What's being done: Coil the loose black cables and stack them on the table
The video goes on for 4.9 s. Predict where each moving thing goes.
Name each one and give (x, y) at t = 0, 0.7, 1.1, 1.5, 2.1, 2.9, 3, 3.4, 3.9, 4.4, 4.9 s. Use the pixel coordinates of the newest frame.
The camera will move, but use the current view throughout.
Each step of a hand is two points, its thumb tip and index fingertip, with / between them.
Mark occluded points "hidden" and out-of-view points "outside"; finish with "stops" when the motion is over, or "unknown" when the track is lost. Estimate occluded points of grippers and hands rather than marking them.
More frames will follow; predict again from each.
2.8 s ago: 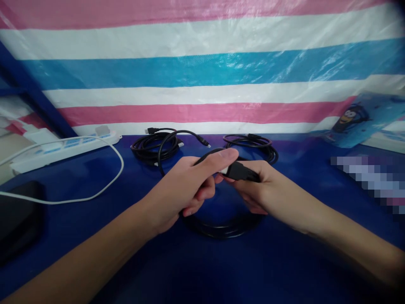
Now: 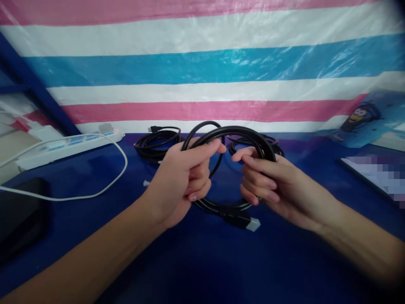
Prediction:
black HDMI cable: (228, 171) (235, 179) (238, 186) (216, 155) (244, 193) (254, 183) (251, 183) (247, 184) (248, 179) (252, 180) (265, 193)
left hand: (223, 144)/(228, 154) (231, 150)/(232, 164) (238, 158)/(235, 170) (205, 130)/(211, 139) (256, 187)/(262, 198) (263, 195)/(241, 206) (263, 198)/(225, 211) (258, 202)/(236, 205) (252, 180)/(240, 203) (264, 186)/(232, 201) unknown
right hand: (243, 159)/(234, 158) (239, 162)/(237, 166) (235, 166)/(236, 166) (241, 151)/(250, 135) (243, 182)/(243, 189) (255, 197)/(250, 206) (258, 200)/(253, 203) (247, 177)/(260, 198) (245, 170)/(262, 192) (260, 163)/(270, 155) (282, 179)/(240, 165)

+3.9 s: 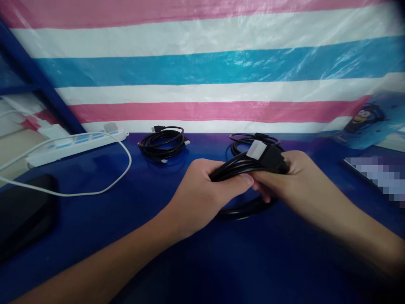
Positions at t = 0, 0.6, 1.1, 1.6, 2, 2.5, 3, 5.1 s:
black HDMI cable: (249, 177) (254, 179) (266, 191) (231, 197) (176, 124) (170, 141) (164, 142) (154, 138)
black HDMI cable: (254, 142) (254, 142) (254, 142) (254, 142) (254, 142) (254, 142) (254, 142) (243, 139)
left hand: (253, 177)/(242, 200) (265, 183)/(234, 197) unknown
right hand: (247, 169)/(263, 190) (262, 162)/(271, 154) (283, 178)/(242, 163) (228, 164)/(213, 167) (177, 113)/(178, 117) (168, 128)/(169, 125) (166, 125)/(170, 120) (256, 151)/(249, 149)

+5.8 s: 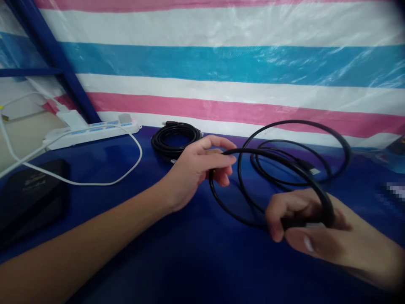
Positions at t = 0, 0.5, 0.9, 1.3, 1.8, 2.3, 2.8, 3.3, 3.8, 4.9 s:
black HDMI cable: (278, 173) (274, 175) (278, 185) (276, 184) (285, 175) (271, 169) (275, 169) (271, 175) (260, 178) (241, 160)
left hand: (241, 161)/(239, 156) (227, 136)/(197, 172) (273, 174)/(226, 199) (254, 168)/(215, 190) (311, 216)/(293, 182) (252, 158)/(241, 155) (310, 188)/(274, 220) (313, 237)/(263, 238) (293, 198)/(244, 210) (210, 135)/(185, 162)

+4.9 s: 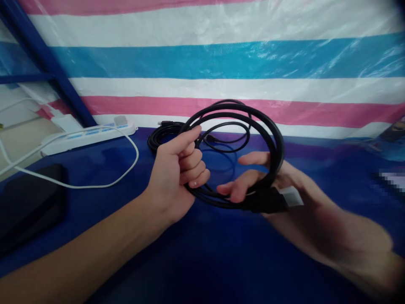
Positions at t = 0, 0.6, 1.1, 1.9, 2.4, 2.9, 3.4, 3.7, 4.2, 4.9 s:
black HDMI cable: (233, 154) (242, 166) (248, 187) (246, 188) (249, 178) (252, 172) (288, 143) (272, 152) (245, 173) (238, 188)
left hand: (201, 130)/(177, 158) (233, 154)/(207, 179) (261, 171)/(216, 192) (246, 149)/(237, 177) (250, 152)/(243, 191) (246, 149)/(232, 196) (226, 141)/(218, 169) (224, 150)/(241, 167) (243, 150)/(217, 180) (231, 140)/(239, 149)
right hand: (308, 217)/(247, 159) (259, 164)/(252, 162) (261, 198)/(246, 196) (253, 178)/(251, 195) (276, 152)/(266, 170) (266, 164)/(255, 183) (327, 125)/(309, 140) (303, 136)/(288, 148) (262, 158)/(254, 174) (243, 172)/(239, 187)

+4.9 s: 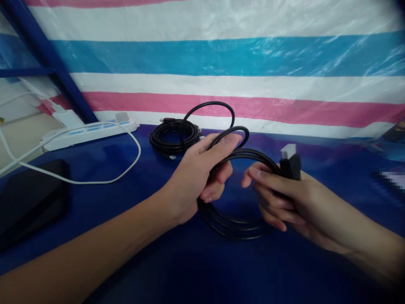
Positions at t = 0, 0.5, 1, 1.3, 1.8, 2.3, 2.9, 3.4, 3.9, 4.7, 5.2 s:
black HDMI cable: (244, 184) (243, 189) (248, 174) (265, 156) (250, 167) (257, 185) (270, 185) (279, 194) (279, 185) (262, 210) (253, 196)
left hand: (239, 136)/(246, 145) (253, 148)/(250, 168) (248, 145)/(248, 166) (254, 145)/(262, 158) (241, 139)/(252, 173) (286, 204)/(268, 195) (302, 205)/(305, 181) (322, 220)/(324, 184) (305, 206)/(290, 189) (281, 230)/(280, 226) (258, 176)/(260, 174)
right hand: (249, 169)/(244, 184) (246, 177)/(251, 188) (260, 158)/(254, 163) (283, 143)/(274, 145) (256, 158)/(251, 162) (266, 187)/(253, 197) (276, 185)/(284, 190) (278, 186)/(279, 186) (269, 196)/(290, 215) (254, 198)/(281, 215) (254, 170)/(286, 190)

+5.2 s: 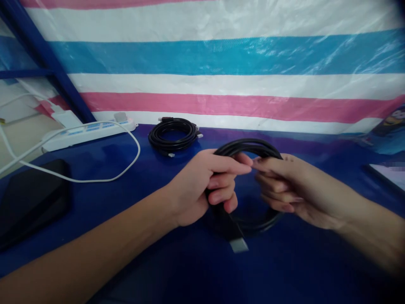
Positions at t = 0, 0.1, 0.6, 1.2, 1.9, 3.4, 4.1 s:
black HDMI cable: (247, 186) (252, 196) (236, 167) (233, 165) (256, 170) (276, 196) (247, 193)
left hand: (251, 166)/(253, 164) (255, 173)/(259, 173) (223, 142)/(228, 140) (209, 137)/(218, 141) (243, 155)/(246, 153) (243, 151)/(269, 178) (236, 167)/(229, 175)
right hand: (248, 162)/(278, 181) (249, 167)/(280, 183) (254, 146)/(260, 171) (270, 139)/(249, 154) (268, 169)/(268, 161) (275, 175)/(252, 173) (241, 171)/(239, 175)

